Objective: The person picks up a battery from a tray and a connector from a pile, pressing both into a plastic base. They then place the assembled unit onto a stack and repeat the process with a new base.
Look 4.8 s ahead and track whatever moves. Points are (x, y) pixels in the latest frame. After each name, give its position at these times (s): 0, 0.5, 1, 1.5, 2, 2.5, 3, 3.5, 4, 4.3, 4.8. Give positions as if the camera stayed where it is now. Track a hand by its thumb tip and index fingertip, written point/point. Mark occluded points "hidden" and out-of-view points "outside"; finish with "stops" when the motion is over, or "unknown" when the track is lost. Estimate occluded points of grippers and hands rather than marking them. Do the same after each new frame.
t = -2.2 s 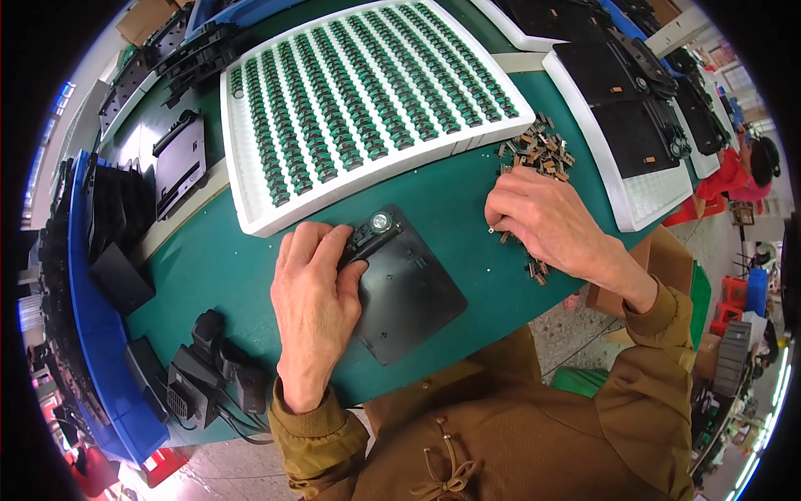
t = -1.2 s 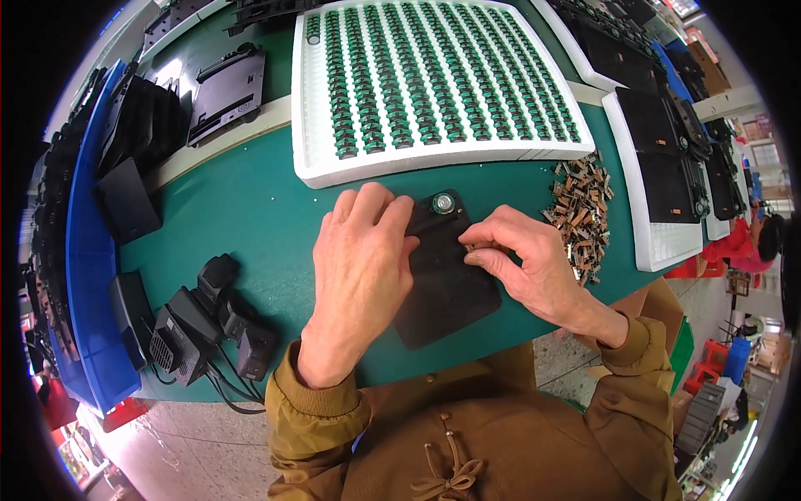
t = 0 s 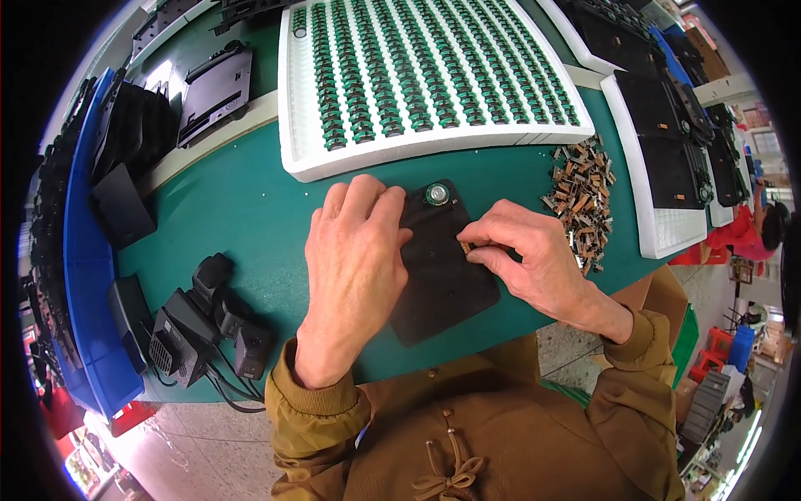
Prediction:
black plastic base plate: (434, 263) (434, 262) (445, 266) (451, 270) (472, 277) (688, 133) (691, 99) (687, 98) (740, 159) (720, 128) (688, 101)
small copper-coloured connector: (466, 247) (462, 243) (474, 249) (477, 253) (496, 265) (709, 160) (706, 119) (704, 120) (748, 182) (728, 151) (699, 119)
left hand: (394, 236)/(399, 204) (385, 230)/(391, 195) (394, 235)/(400, 196) (400, 237)/(407, 199) (414, 248)/(408, 199) (437, 242)/(398, 189) (437, 238)/(399, 198) (450, 286)/(448, 223) (689, 58)/(668, 40) (678, 51)/(642, 39) (677, 51)/(648, 57)
right hand: (475, 255)/(469, 239) (480, 256)/(473, 228) (489, 273)/(476, 236) (495, 263)/(480, 251) (519, 288)/(500, 265) (709, 172)/(704, 162) (699, 115)/(705, 122) (698, 119)/(702, 123) (744, 183)/(744, 184) (724, 153)/(725, 156) (696, 121)/(701, 129)

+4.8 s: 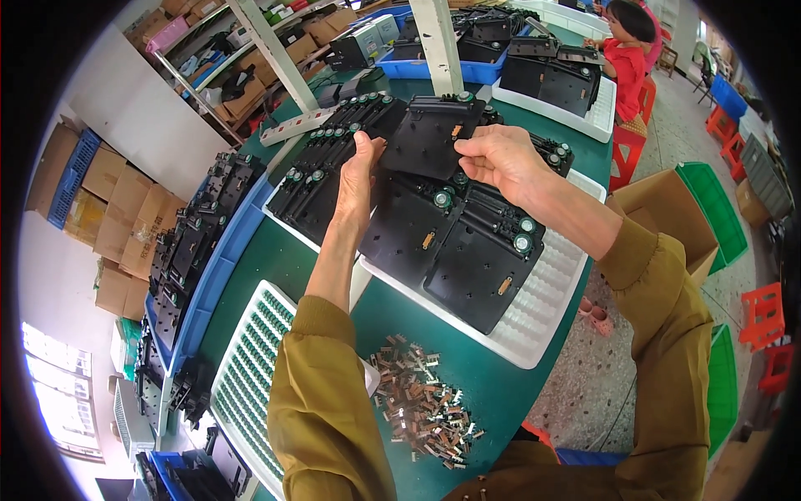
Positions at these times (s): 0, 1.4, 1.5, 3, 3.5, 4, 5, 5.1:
small copper-coloured connector: (456, 132) (447, 156) (447, 156) hidden hidden hidden hidden hidden
black plastic base plate: (229, 464) (229, 464) (229, 464) (229, 464) (234, 466) (231, 460) outside outside
left hand: (358, 127)/(379, 141) (399, 157)/(381, 148) (402, 159)/(383, 148) (425, 488)/(408, 461) (426, 485)/(409, 463) (424, 490)/(411, 472) outside (347, 499)/(323, 491)
right hand: (454, 143)/(466, 143) (473, 157)/(475, 153) (476, 153)/(479, 150) (253, 474)/(237, 465) (262, 463)/(253, 464) (262, 468)/(235, 455) (329, 477)/(337, 469) (335, 476)/(345, 470)

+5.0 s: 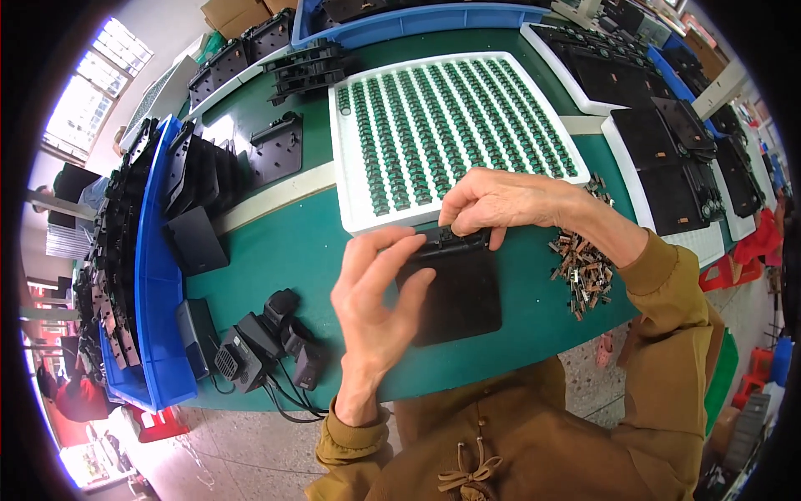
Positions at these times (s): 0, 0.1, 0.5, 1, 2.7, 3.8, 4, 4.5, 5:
black plastic base plate: (451, 288) (448, 297) (444, 310) (443, 304) (455, 305) stops
left hand: (418, 273)/(415, 242) (428, 278)/(428, 244) (449, 289)/(444, 259) (459, 291)/(452, 258) (438, 276)/(434, 249) (435, 276)/(432, 249) (433, 276)/(428, 249) (455, 273)/(448, 243) (451, 260)/(449, 243)
right hand: (453, 234)/(449, 238) (450, 240)/(450, 247) (419, 183)/(426, 182) (358, 105)/(357, 104) (470, 254)/(458, 240) (569, 257)/(563, 242) (556, 261)/(551, 245) (540, 252)/(542, 245) (499, 267)/(490, 258)

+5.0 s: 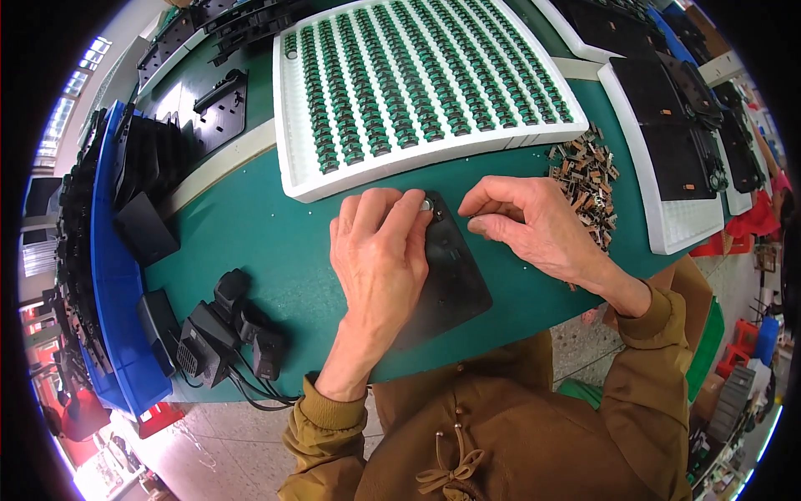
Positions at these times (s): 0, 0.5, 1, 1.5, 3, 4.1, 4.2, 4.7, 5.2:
black plastic base plate: (432, 269) (431, 269) (435, 272) (438, 272) (434, 274) (717, 163) (730, 168) (715, 160) (709, 154)
green-rimmed button battery: (427, 204) (426, 205) (430, 206) (431, 206) (429, 208) (753, 174) (761, 187) (738, 181) hidden
small copper-coloured connector: hidden (462, 239) (461, 244) (461, 250) (461, 259) (739, 195) (746, 198) (727, 183) (722, 178)
left hand: (422, 218)/(418, 198) (407, 246)/(390, 205) (398, 248)/(389, 214) (398, 250)/(392, 217) (396, 248)/(391, 221) (380, 253)/(343, 203) (380, 249)/(346, 203) (375, 232)/(347, 202) (376, 232)/(349, 202)
right hand: (480, 226)/(469, 215) (473, 251)/(460, 232) (474, 250)/(455, 236) (469, 260)/(465, 246) (479, 272)/(471, 251) (730, 212)/(731, 222) (739, 207)/(740, 214) (721, 181)/(722, 188) (715, 177)/(717, 185)

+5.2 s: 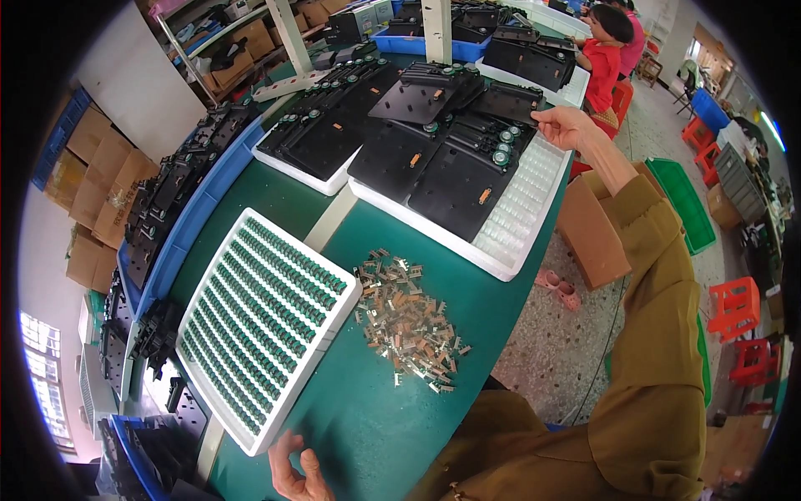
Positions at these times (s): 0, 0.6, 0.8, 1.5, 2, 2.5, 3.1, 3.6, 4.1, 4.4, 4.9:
black plastic base plate: (187, 422) (187, 422) (187, 422) (187, 422) (187, 422) (197, 398) (197, 394) (196, 388) (196, 398) (217, 418) (244, 423)
left hand: (307, 446)/(287, 434) (315, 447)/(292, 433) (313, 448)/(292, 434) (319, 446)/(295, 432) (369, 435)/(345, 419) (393, 442)/(385, 429) (385, 438)/(373, 425) (382, 437)/(366, 422) (378, 438)/(366, 421) (374, 436)/(357, 412) (367, 436)/(353, 413)
right hand: (528, 112)/(536, 116) (527, 112)/(531, 117) (527, 115)/(530, 119) (532, 111)/(537, 114) (270, 353)/(256, 337) (193, 380)/(183, 371) (189, 361)/(186, 358) (190, 357)/(182, 349) (194, 368)/(191, 358) (197, 384)/(195, 376) (224, 388)/(213, 378)

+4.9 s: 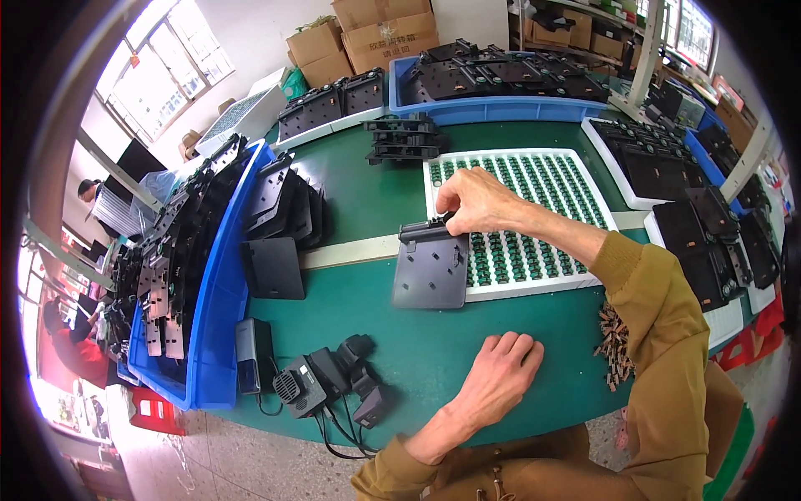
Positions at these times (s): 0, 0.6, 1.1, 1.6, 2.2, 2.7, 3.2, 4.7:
black plastic base plate: (432, 267) (493, 333) (525, 358) (520, 359) (520, 360) (525, 359) (528, 364) hidden
green-rimmed button battery: hidden hidden hidden hidden hidden hidden (455, 164) (528, 329)
left hand: (518, 372)/(532, 347) (491, 340)/(491, 321) (509, 345)/(511, 316) (493, 364)/(509, 325) (501, 366)/(520, 331) (503, 364)/(518, 330) (500, 365)/(520, 324) unknown
right hand: (456, 229)/(446, 213) (514, 301)/(501, 284) (526, 317)/(515, 307) (491, 209)/(483, 204) (438, 182)/(432, 177) (438, 180)/(434, 176) (450, 174)/(445, 166) (539, 332)/(536, 321)

